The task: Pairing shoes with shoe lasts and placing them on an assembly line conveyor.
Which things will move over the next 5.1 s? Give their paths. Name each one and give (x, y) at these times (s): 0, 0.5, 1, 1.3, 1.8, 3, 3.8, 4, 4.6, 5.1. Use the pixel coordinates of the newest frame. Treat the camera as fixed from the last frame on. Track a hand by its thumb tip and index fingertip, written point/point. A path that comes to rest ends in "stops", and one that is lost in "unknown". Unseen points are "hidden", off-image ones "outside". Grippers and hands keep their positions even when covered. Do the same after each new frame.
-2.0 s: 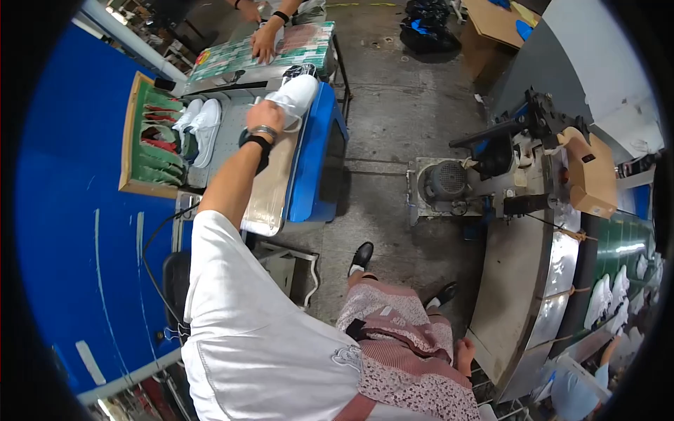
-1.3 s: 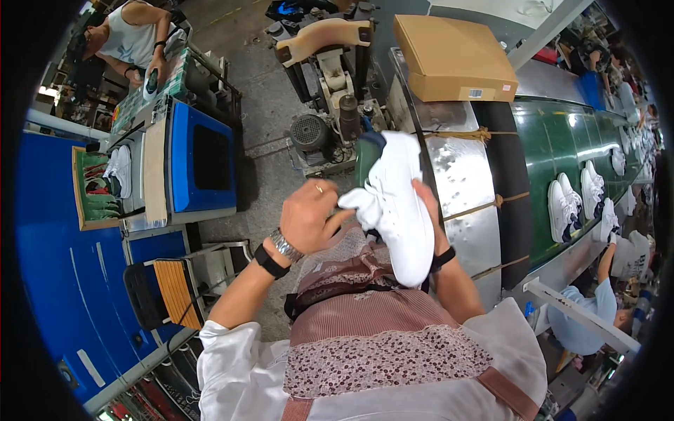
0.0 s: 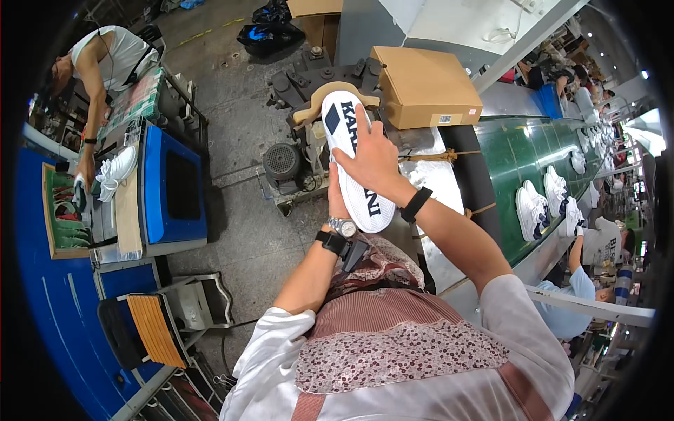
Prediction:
white sneaker with navy heel: (356, 160) (358, 159) (330, 248) (342, 265) (420, 223) (418, 179) (431, 175) stops
green shoe last: hidden hidden (331, 150) (389, 172) (461, 250) hidden (465, 250) stops
white sneaker with navy heel: (117, 172) (117, 172) (117, 172) (117, 172) (117, 172) (117, 172) (143, 186) (235, 199) (367, 155) (359, 154)
left hand: (329, 163)/(362, 154) (336, 161)/(368, 153) (305, 277)/(315, 247) (311, 306)/(314, 255) (400, 245)/(394, 197) (90, 196)/(87, 195) (118, 188)/(115, 194) (196, 197)/(195, 194) (340, 162)/(340, 157) (348, 155)/(352, 160)
right hand: (339, 155)/(363, 108) (345, 155)/(378, 108) (362, 132)/(328, 142) (410, 156)/(372, 159) (454, 253)/(477, 248) (435, 229)/(441, 221) (373, 231)/(378, 231) (355, 194)/(342, 202) (362, 140)/(389, 111) (330, 136)/(362, 92)

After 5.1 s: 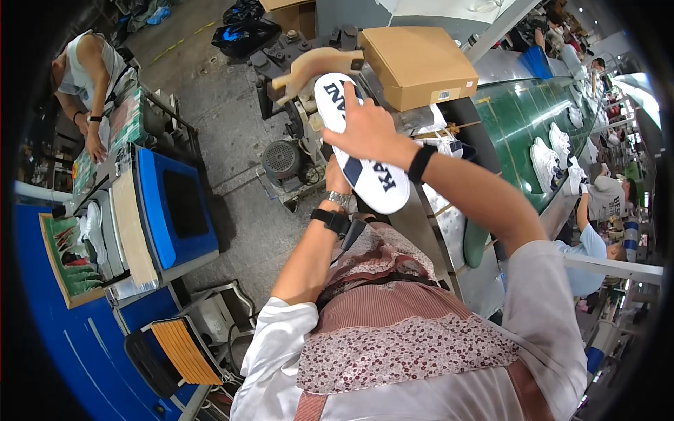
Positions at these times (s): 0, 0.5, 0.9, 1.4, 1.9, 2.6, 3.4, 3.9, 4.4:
white sneaker with navy heel: (360, 144) (361, 153) (363, 151) (334, 271) (400, 288) (489, 227) (511, 216) (512, 225) (506, 223)
green shoe last: hidden hidden hidden (325, 150) (506, 194) (490, 247) stops
left hand: (348, 146)/(352, 150) (328, 153)/(358, 141) (332, 155)/(361, 139) (305, 299)/(325, 248) (361, 304)/(377, 238) (459, 244)/(450, 202) (501, 221)/(497, 221) (515, 246)/(512, 212) (500, 230)/(507, 214)
right hand: (329, 132)/(354, 80) (338, 159)/(363, 102) (344, 164)/(381, 106) (342, 128)/(319, 135) (488, 208)/(527, 193) (506, 231)/(510, 212) (500, 238)/(514, 216) (501, 244)/(514, 217) (499, 239)/(502, 214)

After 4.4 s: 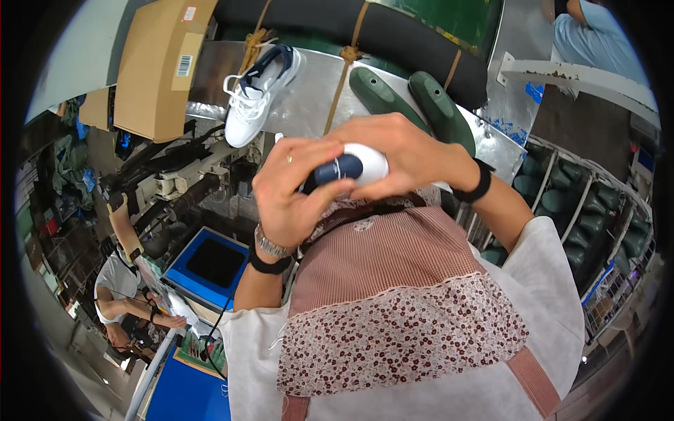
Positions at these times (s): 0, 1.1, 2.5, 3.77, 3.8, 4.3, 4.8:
white sneaker with navy heel: (259, 95) (319, 113) (403, 30) outside stops
green shoe last: (381, 97) (381, 97) (384, 106) (403, 127) (411, 138) (470, 281) hidden
white sneaker with navy heel: (345, 168) (355, 39) (454, 14) outside stops
green shoe last: (441, 111) (438, 122) (439, 115) (450, 137) (455, 145) (450, 290) (485, 268)
left hand: (348, 181)/(337, 149) (295, 61)/(328, 47) outside (402, 140)/(397, 116) (410, 153)/(404, 125) (455, 279)/(472, 272) (445, 275)/(456, 270)
right hand: (358, 192)/(337, 148) (405, 105)/(419, 87) (368, 109)/(382, 90) (434, 137)/(443, 131) (439, 147)/(445, 140) (460, 289)/(455, 287) (467, 262)/(471, 260)

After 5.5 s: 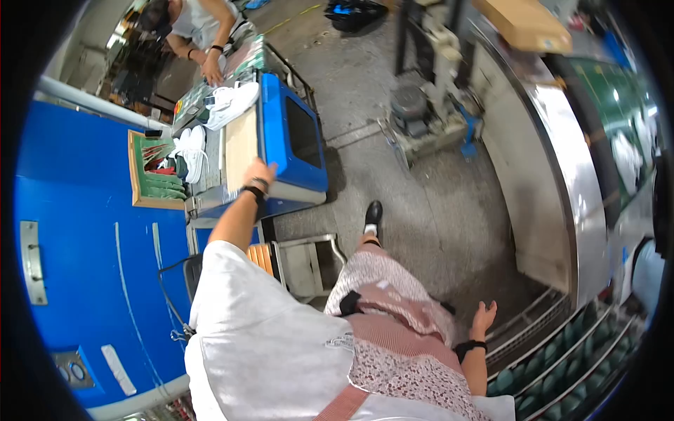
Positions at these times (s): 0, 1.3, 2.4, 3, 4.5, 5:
white sneaker with navy heel: (232, 104) (510, 86) (495, 42) (504, 31) (601, 125) (611, 100)
green shoe last: hidden (476, 57) hidden hidden (481, 59) (508, 45)
left hand: (275, 164)/(260, 164) (484, 102)/(482, 86) (482, 76)/(486, 69) (499, 78)/(490, 74) (468, 44)/(493, 48) (507, 33)/(522, 49)
right hand: (482, 305)/(494, 302) (504, 78)/(478, 79) (464, 34)/(482, 15) (484, 45)/(501, 33) (587, 155)/(576, 148) (591, 147)/(588, 143)

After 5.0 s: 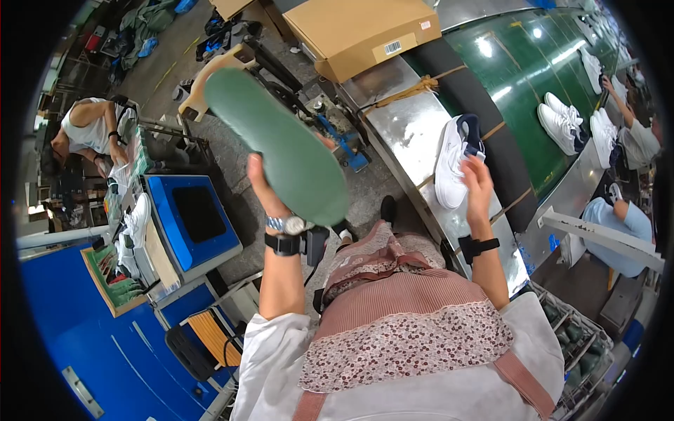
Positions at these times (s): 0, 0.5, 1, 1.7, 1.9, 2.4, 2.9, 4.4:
white sneaker with navy heel: (456, 160) (456, 160) (467, 160) (458, 162) (459, 161) (463, 157) (437, 144) (437, 144)
green shoe last: (277, 145) (466, 176) (496, 234) stops
white sneaker with navy heel: (137, 221) (137, 221) (137, 221) (137, 221) (137, 221) (137, 212) (135, 217) (286, 138)
left hand: (252, 156)/(301, 133) (441, 224)/(437, 173) (462, 168)/(467, 137) (311, 248)/(298, 238) (294, 275)/(284, 273) (139, 234)/(135, 244) (140, 221)/(139, 225) (302, 162)/(327, 158)
right hand: (468, 167)/(468, 157) (437, 193)/(464, 170) (493, 235)/(511, 235) (465, 114)/(475, 113) (457, 107)/(476, 110) (461, 111)/(478, 113) (389, 197)/(393, 196) (266, 151)/(267, 88)

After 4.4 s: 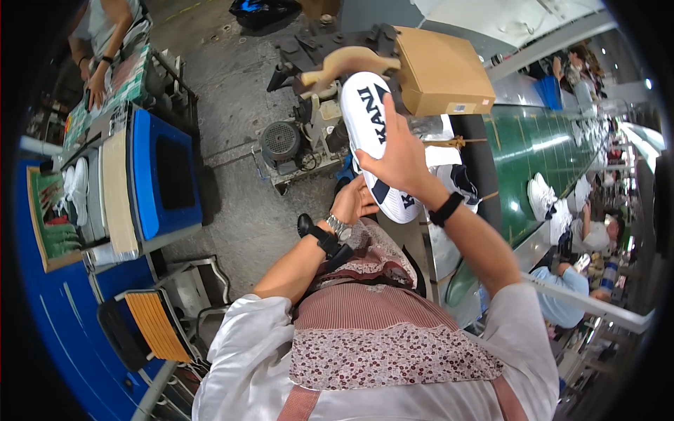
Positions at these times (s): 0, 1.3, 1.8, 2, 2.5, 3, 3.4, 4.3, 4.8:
white sneaker with navy heel: (451, 205) (451, 205) (451, 205) (451, 205) (451, 205) (451, 205) (447, 212) (508, 191) (531, 221)
green shoe last: (463, 282) (463, 282) (463, 282) (463, 282) (463, 282) (463, 282) (463, 282) (460, 271) (445, 294)
white sneaker with navy heel: (379, 147) (329, 233) (410, 219) (471, 227) (511, 252) (513, 233) (476, 196) (516, 219) (520, 239)
green shoe last: hidden (358, 144) (509, 204) (502, 261) (537, 286) (537, 286) (475, 290) (471, 292) (469, 301)
left hand: (359, 171)/(377, 176) (292, 231)/(305, 223) (370, 238)/(376, 215) (446, 240)/(444, 225) (475, 256)/(479, 237) (489, 233)/(486, 222) (476, 183)/(463, 163) (516, 204)/(521, 204) (455, 255)/(461, 249)
right hand: (359, 151)/(391, 95) (357, 130)/(331, 130) (472, 231)/(511, 211) (482, 273)/(510, 271) (524, 251)/(526, 238) (532, 235)/(536, 226) (468, 279)/(480, 273) (453, 271)/(463, 269) (441, 282)/(448, 277)

